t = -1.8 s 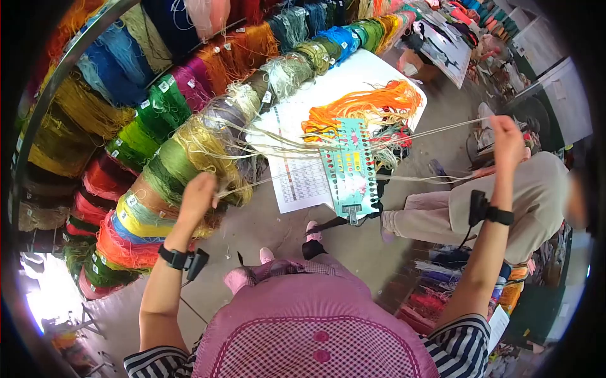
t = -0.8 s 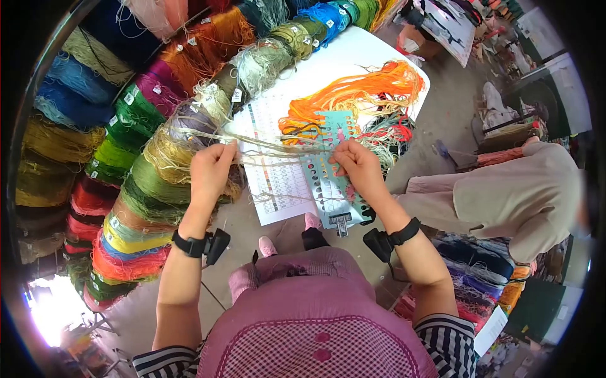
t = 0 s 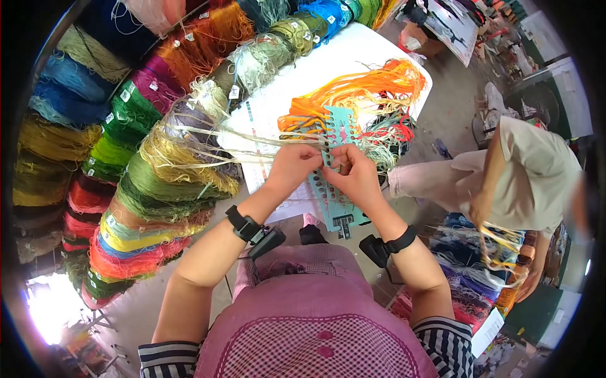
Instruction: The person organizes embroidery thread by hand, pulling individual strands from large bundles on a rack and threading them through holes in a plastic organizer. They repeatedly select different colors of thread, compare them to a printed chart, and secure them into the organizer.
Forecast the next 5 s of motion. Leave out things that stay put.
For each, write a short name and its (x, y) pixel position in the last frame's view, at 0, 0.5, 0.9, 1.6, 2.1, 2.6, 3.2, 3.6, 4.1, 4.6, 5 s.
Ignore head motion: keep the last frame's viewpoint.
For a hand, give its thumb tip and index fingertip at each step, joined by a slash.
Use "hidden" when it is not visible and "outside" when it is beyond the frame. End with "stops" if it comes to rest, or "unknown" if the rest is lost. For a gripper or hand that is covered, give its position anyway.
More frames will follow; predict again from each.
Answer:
beige thread strand: (324, 161) (331, 164) (227, 160) hidden hidden hidden hidden hidden hidden hidden hidden
tan thread strand: hidden hidden hidden hidden hidden (71, 252) (392, 255) (357, 169) (339, 155) (331, 155) (331, 160)
left hand: (319, 160)/(320, 161) (331, 170)/(331, 170) (144, 148)/(137, 166) (86, 263)/(98, 237) (34, 246)/(33, 247) (167, 279)/(165, 278) (222, 241)/(229, 241) (325, 162)/(328, 165) (333, 157)/(335, 157) (313, 144)/(320, 142) (323, 158)/(320, 158)
right hand: (325, 169)/(334, 155) (318, 178)/(339, 143) (321, 178)/(336, 149) (90, 254)/(94, 250) (124, 247)/(132, 256) (126, 274)/(136, 277) (520, 269)/(516, 271) (392, 172)/(390, 165) (342, 169)/(348, 158) (339, 172)/(347, 155) (339, 177)/(351, 150)

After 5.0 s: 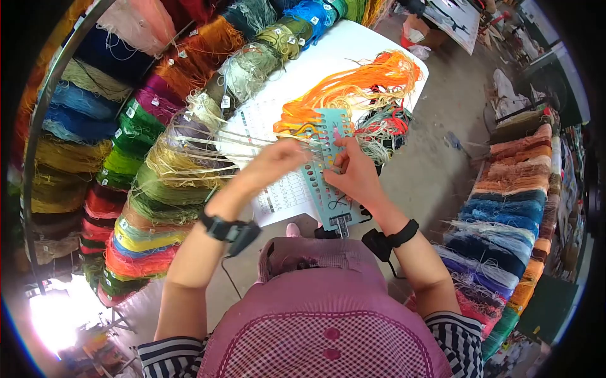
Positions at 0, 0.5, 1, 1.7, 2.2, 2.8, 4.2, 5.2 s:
teal thread organizer cards with attached threads: (334, 168) (331, 169) (340, 171) (341, 170) (345, 174) (334, 158) (318, 142) (252, 181)
metal binder clip: (341, 223) (341, 223) (345, 226) (405, 151) (346, 108) (303, 88) stops
printed paper color chart: (276, 184) (276, 184) (276, 184) (276, 184) (276, 184) (276, 184) (267, 167) (255, 191)
tan thread strand: (317, 159) (256, 150) hidden hidden hidden hidden hidden hidden
left hand: (307, 157)/(306, 157) (204, 131)/(203, 120) (329, 132)/(325, 120) (330, 141)/(328, 132) (336, 146)/(333, 137) (322, 123)/(320, 114) (259, 205)/(263, 203) (94, 272)/(93, 267)
right hand: (328, 175)/(339, 147) (350, 197)/(364, 196) (350, 234)/(345, 236) (407, 164)/(411, 147) (358, 103)/(359, 92) (350, 180)/(350, 170) (344, 138)/(338, 125) (271, 170)/(271, 162)

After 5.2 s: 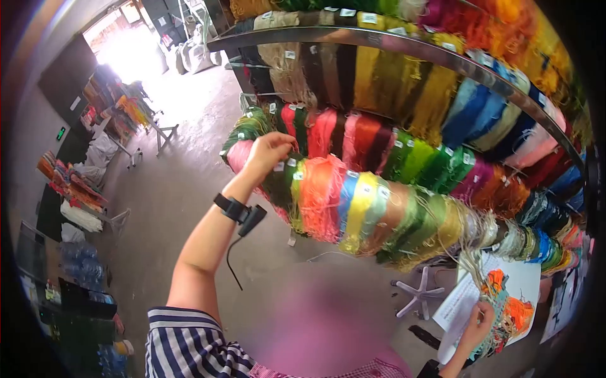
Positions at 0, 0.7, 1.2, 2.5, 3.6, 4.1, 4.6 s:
teal thread organizer cards with attached threads: (494, 317) (457, 291) (457, 291) (495, 322) (487, 320) (483, 318) (479, 324)
dark green thread strand: hidden hidden (286, 156) (486, 312) (483, 312) (453, 286) hidden
left hand: (290, 146)/(293, 141) (289, 127)/(283, 131) (291, 200)/(291, 199) (483, 316)/(481, 315) (481, 308)/(481, 314) (427, 237)/(417, 244) (277, 116)/(277, 109)
right hand: (477, 309)/(482, 307) (344, 224)/(346, 220) (301, 154)/(291, 159) (488, 319)/(487, 319) (470, 321)/(483, 314) (464, 322)/(480, 311) (452, 299)/(462, 291)

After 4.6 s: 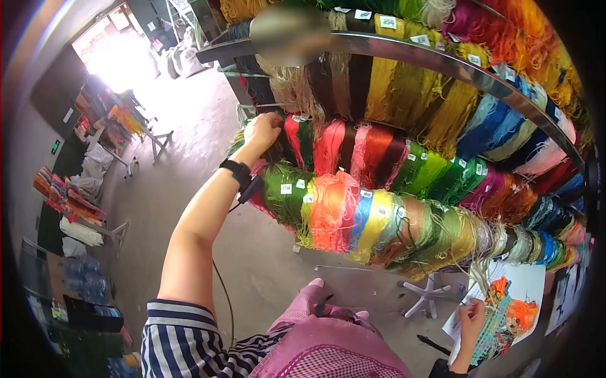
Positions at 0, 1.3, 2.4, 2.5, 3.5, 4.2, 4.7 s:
dark green thread strand: hidden (390, 231) (327, 196) (329, 199) (501, 339) (488, 327) (494, 325)
left hand: (280, 130)/(279, 121) (283, 131)/(283, 126) (269, 119)/(272, 123) (270, 115)/(272, 120) (492, 327)/(487, 333) (492, 324)/(486, 329) (494, 324)/(491, 325)
right hand: (463, 309)/(472, 301) (354, 201)/(352, 204) (349, 222)/(347, 224) (354, 228)/(352, 230) (509, 359)/(512, 355) (486, 331)/(488, 328) (492, 330)/(494, 329)

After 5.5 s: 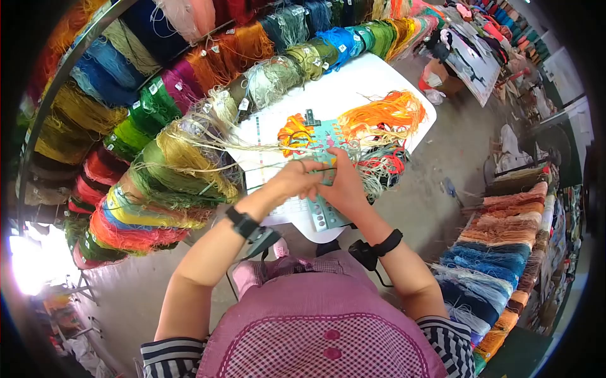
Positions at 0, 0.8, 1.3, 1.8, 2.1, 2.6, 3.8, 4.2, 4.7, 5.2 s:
teal thread organizer cards with attached threads: (328, 172) (329, 174) (329, 174) (329, 174) (329, 174) (332, 177) (330, 180) (332, 178) (348, 155) (335, 161)
printed paper color chart: (265, 161) (265, 161) (265, 161) (265, 161) (265, 161) (265, 161) (265, 161) (265, 161) (282, 174) (263, 181)
dark green thread strand: (324, 169) (243, 158) (330, 154) (334, 164) (329, 165) (327, 165) (252, 153) (254, 166) hidden hidden
left hand: (324, 178)/(326, 180) (216, 130)/(261, 123) (183, 110)/(194, 110) (303, 156)/(306, 163) (327, 164)/(321, 176) (326, 164)/(327, 168) (187, 128)/(189, 137) (238, 201)/(237, 209) (270, 200)/(273, 203) (125, 190)/(131, 190)
right hand: (315, 182)/(331, 154) (244, 166)/(251, 159) (455, 157)/(455, 158) (375, 157)/(378, 154) (337, 167)/(338, 166) (335, 176)/(341, 166) (331, 182)/(340, 164) (342, 184)/(362, 168) (366, 150)/(373, 128) (345, 160)/(356, 143)

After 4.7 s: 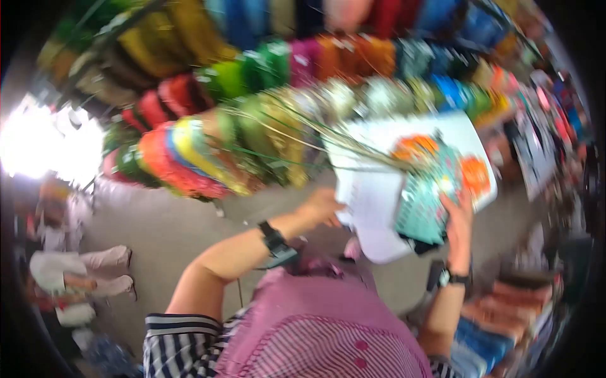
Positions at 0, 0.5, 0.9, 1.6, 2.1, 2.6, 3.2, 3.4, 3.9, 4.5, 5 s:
teal thread organizer cards with attached threads: (428, 194) (411, 194) (405, 195) stops
dark brown thread strand: hidden hidden hidden hidden (169, 126) (169, 121) (165, 122) (166, 131) (178, 123) (472, 226) (401, 183)
left hand: (347, 203)/(347, 206) (210, 126)/(215, 128) (161, 124)/(160, 116) (155, 98)/(155, 102) (199, 177)/(198, 178) (170, 125)/(181, 124) (161, 128)/(170, 126) (153, 126)/(162, 121) (163, 119)/(170, 123) (262, 257)/(256, 256) (380, 183)/(381, 189)
right hand: (443, 196)/(454, 181) (419, 197)/(433, 187) (423, 185)/(433, 173) (330, 159)/(330, 153) (186, 125)/(187, 129) (177, 127)/(180, 134) (177, 124)/(177, 130) (177, 123)/(178, 127) (188, 123)/(191, 129) (557, 245)/(553, 250) (420, 195)/(418, 194)

